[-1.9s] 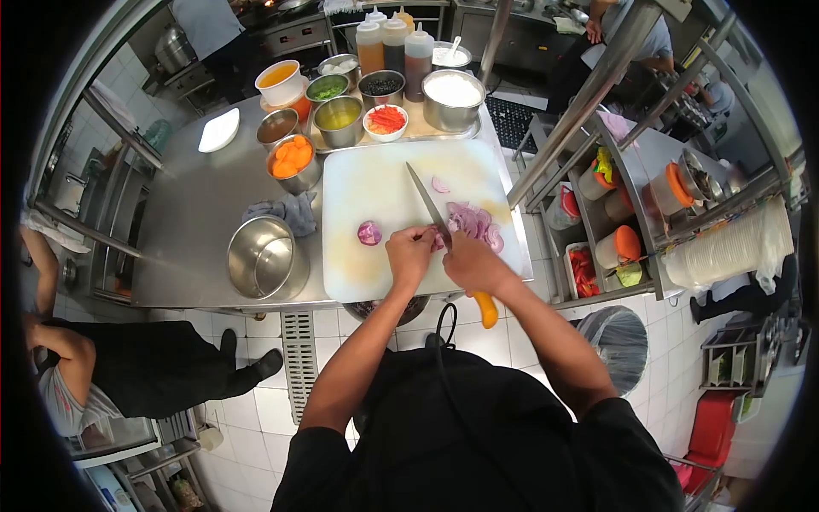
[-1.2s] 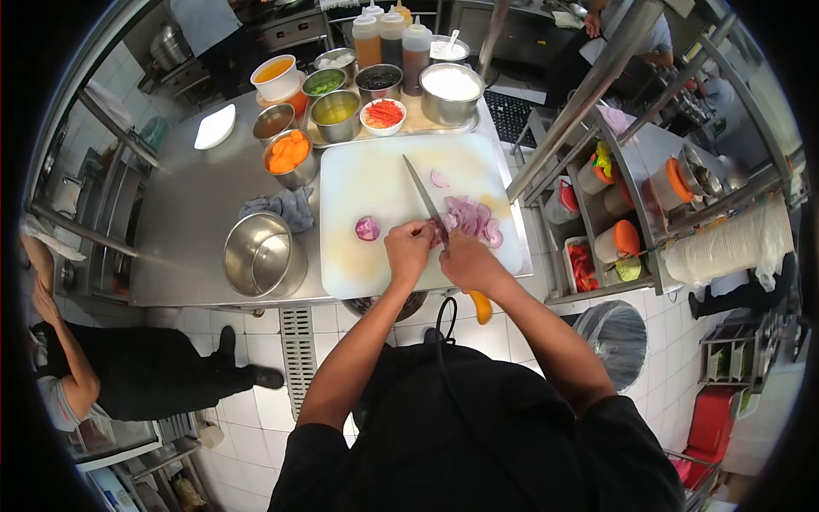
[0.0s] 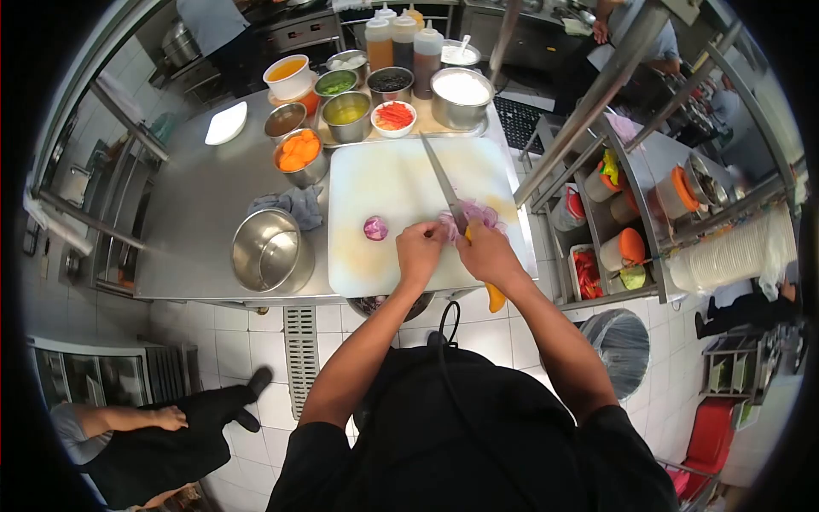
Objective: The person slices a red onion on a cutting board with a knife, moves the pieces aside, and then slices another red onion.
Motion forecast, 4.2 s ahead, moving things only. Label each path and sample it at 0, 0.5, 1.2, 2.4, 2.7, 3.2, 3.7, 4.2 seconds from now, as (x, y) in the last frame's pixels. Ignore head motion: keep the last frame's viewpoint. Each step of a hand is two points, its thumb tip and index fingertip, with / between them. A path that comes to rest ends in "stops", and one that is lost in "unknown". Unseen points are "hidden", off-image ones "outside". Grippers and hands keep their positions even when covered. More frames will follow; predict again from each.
yellow-handled chef's knife: (462, 224) (449, 243) (457, 239) (447, 229) (444, 227) (444, 232) (451, 231) (439, 240)
red onion half: (375, 228) (386, 230) (432, 227) (433, 227) (432, 228) (431, 228) (430, 227) (418, 238)
left hand: (438, 229)/(438, 226) (392, 237)/(389, 222) (428, 234)/(426, 222) (426, 233)/(424, 222) (428, 233)/(425, 223) (425, 232)/(424, 222) (427, 229)/(428, 216) (415, 235)/(416, 231)
right hand: (457, 239)/(470, 232) (450, 261)/(461, 256) (455, 249)/(466, 241) (447, 239)/(458, 240) (443, 239)/(454, 240) (442, 243)/(450, 237) (454, 242)/(461, 240) (443, 255)/(452, 249)

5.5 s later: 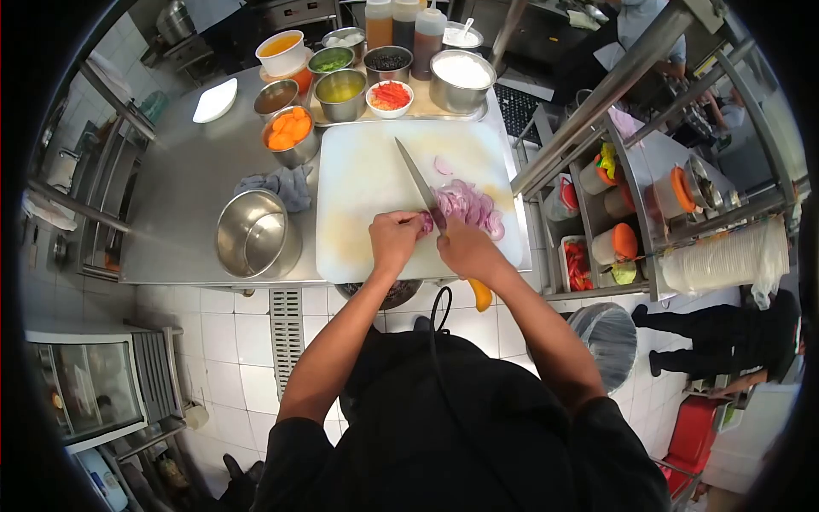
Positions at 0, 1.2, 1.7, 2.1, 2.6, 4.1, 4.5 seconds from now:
left hand: (419, 221)/(420, 221) (420, 217)/(422, 222) (420, 218)/(422, 221) (421, 217)/(423, 221) (423, 217)/(424, 221) (366, 295)/(358, 283) (350, 321)/(336, 306)
right hand: (442, 241)/(451, 232) (444, 245)/(447, 239) (439, 242)/(448, 237) (446, 254)/(450, 246) (437, 235)/(447, 233) (442, 245)/(447, 252) (442, 240)/(447, 239)

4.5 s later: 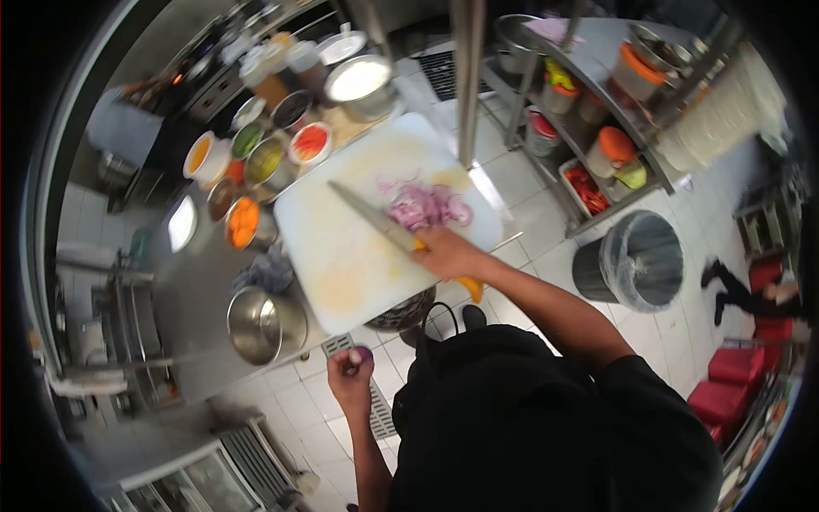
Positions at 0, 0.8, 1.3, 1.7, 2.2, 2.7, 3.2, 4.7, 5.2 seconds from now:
yellow-handled chef's knife: (406, 241) (386, 243) (383, 245) (385, 244) (427, 221) (417, 266) (430, 262) (403, 250) (396, 242)
red onion: (361, 357) (368, 243) (366, 245) (367, 248) (376, 232) (342, 277) (366, 299) (378, 245) (379, 244)
left hand: (370, 361)/(352, 354) (370, 254)/(355, 245) (370, 254)/(358, 248) (378, 255)/(357, 249) (372, 242)/(358, 225) (346, 274)/(341, 266) (377, 304)/(365, 290) (380, 251)/(370, 244) (377, 249)/(370, 243)
right hand: (410, 255)/(418, 248) (399, 260)/(408, 246) (399, 263)/(403, 248) (394, 257)/(398, 241) (430, 237)/(443, 237) (426, 282)/(442, 280) (440, 280)/(452, 275) (414, 266)/(419, 248) (409, 262)/(414, 246)

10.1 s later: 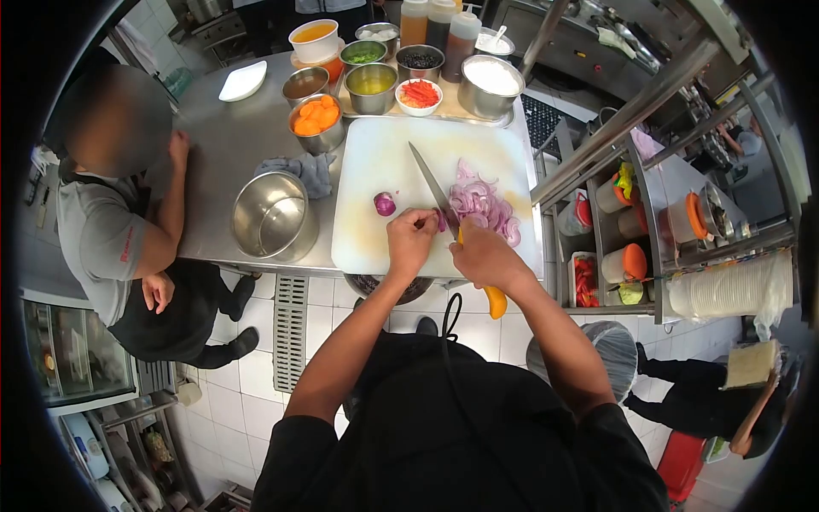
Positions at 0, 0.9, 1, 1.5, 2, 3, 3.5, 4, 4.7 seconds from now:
red onion half: (384, 204) (384, 204) (384, 204) (384, 204) (404, 213) (437, 215) stops
left hand: (433, 217)/(433, 215) (432, 217)/(433, 213) (433, 217)/(433, 212) (430, 218)/(431, 211) (408, 216)/(409, 202) (429, 215)/(428, 210) stops

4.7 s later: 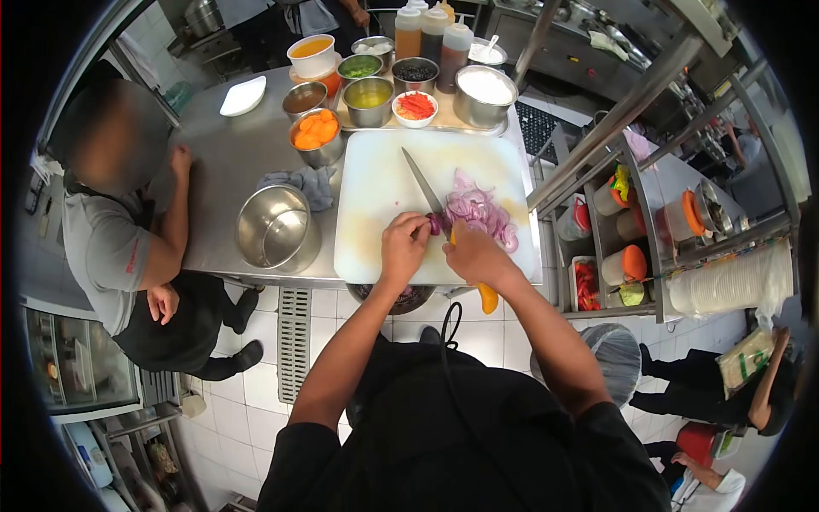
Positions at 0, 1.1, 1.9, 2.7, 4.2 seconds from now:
red onion half: (435, 224) (420, 232) (435, 231) (437, 229) (439, 225)
left hand: (428, 227)/(426, 223) (419, 229)/(419, 228) (428, 228)/(431, 227) (428, 226)/(430, 222) (429, 312)/(431, 306)

